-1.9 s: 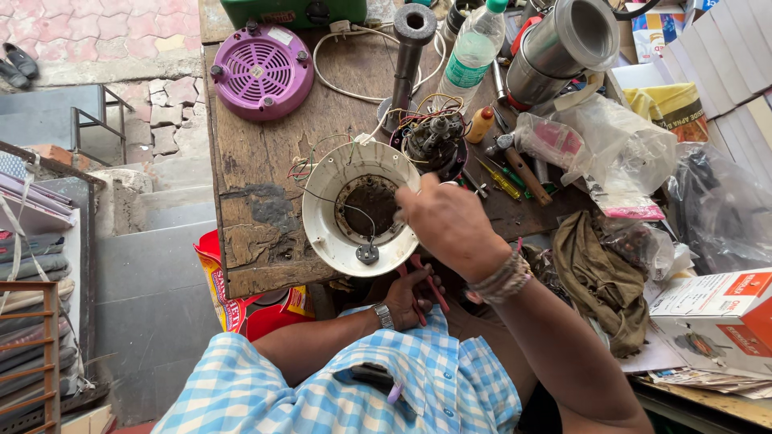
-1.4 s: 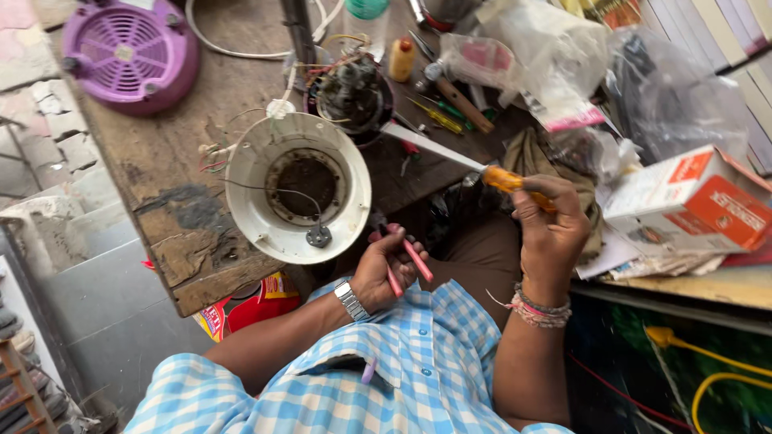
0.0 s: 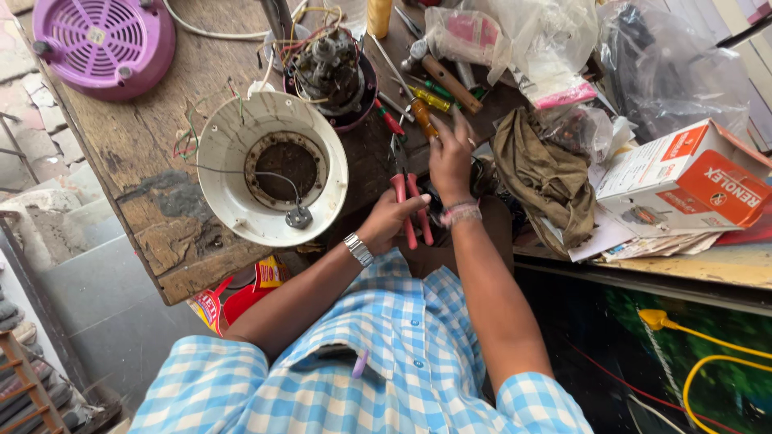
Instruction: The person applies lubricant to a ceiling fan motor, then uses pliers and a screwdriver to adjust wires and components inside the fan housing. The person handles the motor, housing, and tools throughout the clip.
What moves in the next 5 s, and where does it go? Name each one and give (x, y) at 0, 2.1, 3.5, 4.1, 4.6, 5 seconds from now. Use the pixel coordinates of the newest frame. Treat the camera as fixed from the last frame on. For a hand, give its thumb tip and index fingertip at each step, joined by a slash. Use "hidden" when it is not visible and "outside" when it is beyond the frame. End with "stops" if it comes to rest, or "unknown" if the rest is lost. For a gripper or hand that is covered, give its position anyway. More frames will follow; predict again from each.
orange-handled screwdriver: (414, 104) (417, 93) (308, 148) (281, 136) (277, 132) (263, 134)
red-handled pliers: (407, 195) (405, 110) stops
left hand: (427, 198)/(422, 201) (359, 245)/(372, 233) (205, 178)/(187, 149) (206, 179)/(186, 150) (207, 178)/(185, 149) (210, 177)/(176, 148)
right hand: (433, 134)/(433, 110) outside (335, 153)/(350, 130) (299, 145)/(312, 118) (293, 139)/(305, 113) (265, 147)/(270, 124)

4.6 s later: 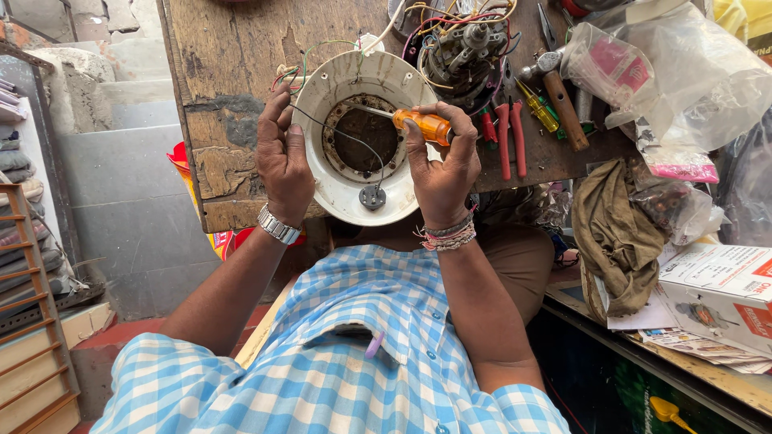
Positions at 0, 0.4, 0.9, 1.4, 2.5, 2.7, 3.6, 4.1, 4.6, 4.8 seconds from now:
white plastic motor housing: (367, 137) (367, 136) (368, 134) (366, 134) (365, 135) (365, 135) (287, 85) (279, 77) stops
orange-handled screwdriver: (403, 118) (384, 113) (368, 147) (353, 181) (587, 168) (553, 134) (527, 101) stops
left hand: (295, 127)/(286, 91) (298, 127)/(278, 88) (293, 127)/(264, 84) (292, 126)/(260, 85) (291, 130)/(261, 94) (289, 129)/(252, 100) (201, 54)/(218, 59) (249, 141)/(252, 138) (365, 195)/(340, 137) (359, 208)/(335, 151)
right hand: (408, 126)/(435, 106) (374, 123)/(394, 105) (336, 173)/(337, 161) (350, 191)/(365, 173) (592, 198)/(619, 201) (551, 162)/(568, 164) (453, 196)/(452, 185) (436, 198)/(436, 186) (427, 203)/(427, 191) (426, 205)/(427, 191)

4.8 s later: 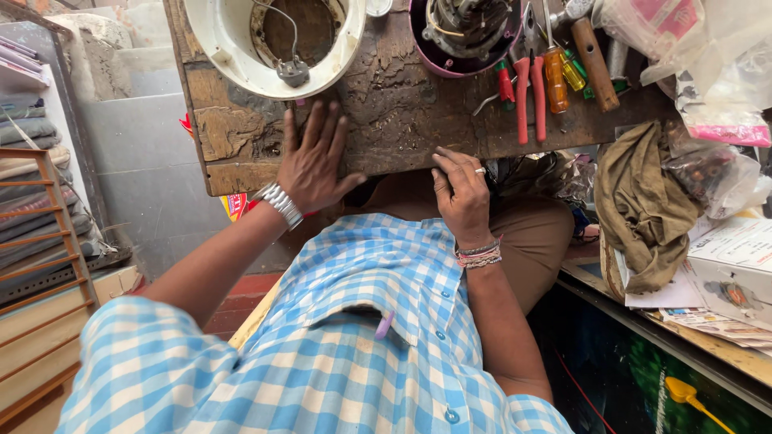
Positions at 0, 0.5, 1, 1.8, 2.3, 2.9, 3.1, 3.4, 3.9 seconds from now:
white plastic motor housing: (275, 24) (275, 24) (275, 24) (275, 24) (275, 24) (282, 6) (282, 43) (277, 63) (277, 24)
left hand: (365, 174)/(341, 113) (292, 176)/(281, 157) (252, 121)/(202, 91) (302, 155)/(282, 113) (328, 150)/(305, 114) (224, 53)/(216, 27) (200, 43)/(204, 7) (191, 43)/(192, 10) (248, 51)/(237, 20)
right hand: (435, 170)/(436, 155) (443, 179)/(441, 170) (528, 238)/(529, 229) (439, 208)/(434, 195) (430, 161)/(426, 149) (486, 105)/(487, 92) (475, 109)/(477, 96) (470, 113)/(473, 97) (526, 38)/(536, 24)

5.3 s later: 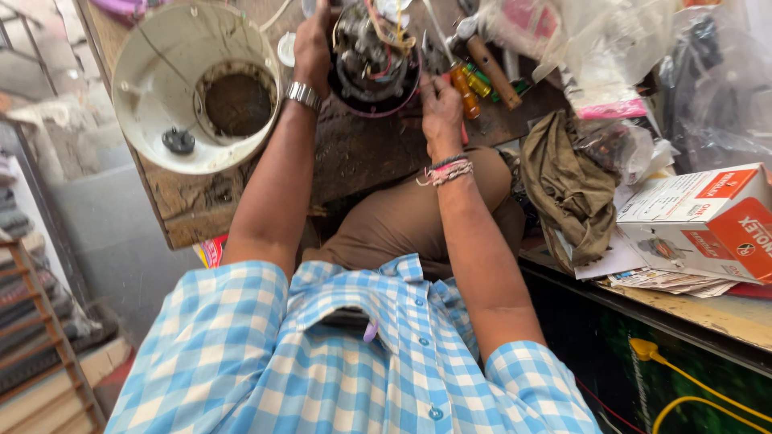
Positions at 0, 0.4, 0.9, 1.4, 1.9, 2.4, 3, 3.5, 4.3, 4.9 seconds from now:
white plastic motor housing: (198, 88) (198, 88) (198, 88) (198, 88) (198, 88) (198, 88) (216, 89) (213, 53) (151, 19) (155, 16)
left hand: outside outside (348, 103)/(339, 80) (353, 105)/(346, 87) (353, 114)/(326, 81) (276, 130)/(270, 103) (128, 93)/(147, 94) (112, 69)/(132, 59) (82, 9)/(106, 30) (77, 3)/(109, 25)
right hand: (421, 62)/(406, 78) (416, 71)/(419, 75) (389, 109)/(405, 60) (397, 105)/(406, 59) (392, 98)/(414, 52) (395, 97)/(413, 54) (396, 98)/(411, 56) (396, 96)/(411, 57) (391, 101)/(414, 48) (377, 113)/(407, 60)

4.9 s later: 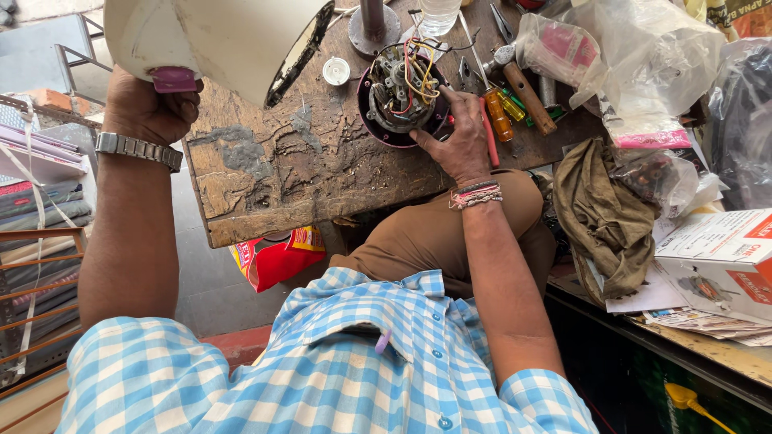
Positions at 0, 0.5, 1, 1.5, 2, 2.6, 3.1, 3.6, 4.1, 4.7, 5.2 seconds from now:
white plastic motor housing: (217, 41) (220, 43) (222, 41) (239, 46) (312, 116) (315, 118) (294, 128) (283, 153) (263, 123) (231, 77) (272, 91)
left hand: (154, 30)/(178, 49) (152, 31)/(181, 51) (154, 30)/(182, 51) (153, 43)/(182, 41) (224, 141)/(203, 108) (224, 143)/(206, 111) (210, 147)/(192, 115) (216, 165)/(202, 139) unknown
right hand: (411, 135)/(444, 85) (416, 127)/(446, 86) (420, 124)/(447, 85) (434, 114)/(456, 92) (369, 141)/(345, 137) (378, 145)/(356, 139) (349, 203)/(350, 196) (293, 169)/(292, 166) (391, 137)/(393, 125) (489, 103)/(494, 98) (492, 97)/(503, 81)

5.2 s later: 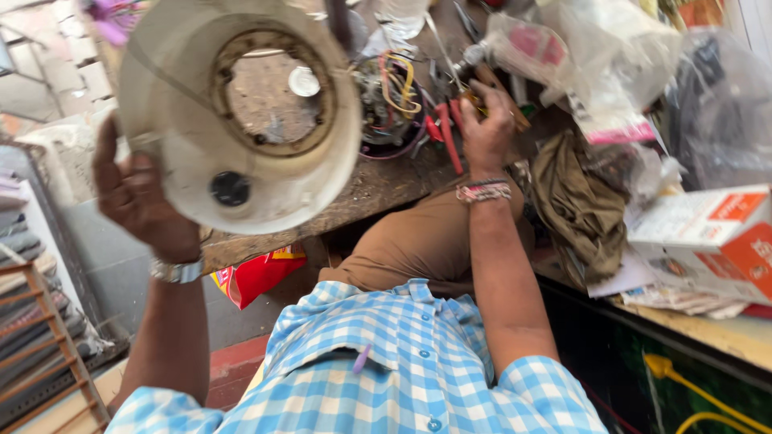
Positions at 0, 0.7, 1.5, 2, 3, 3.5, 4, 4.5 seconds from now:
white plastic motor housing: (239, 111) (309, 57) (197, 63) (180, 46) (174, 58) (194, 48) (189, 57) (184, 55)
left hand: (140, 155)/(107, 122) (157, 88)/(104, 36) (44, 63)/(27, 16) (39, 57)/(38, 12) (35, 71)/(40, 29) (51, 60)/(41, 13) (50, 68)/(47, 25) (54, 67)/(53, 26)
right hand: (466, 99)/(476, 82) (466, 98)/(469, 89) (442, 88)/(442, 62) (377, 70)/(388, 8) (396, 58)/outside (362, 105)/(323, 57) (358, 57)/(359, 47) (394, 55)/(388, 29)

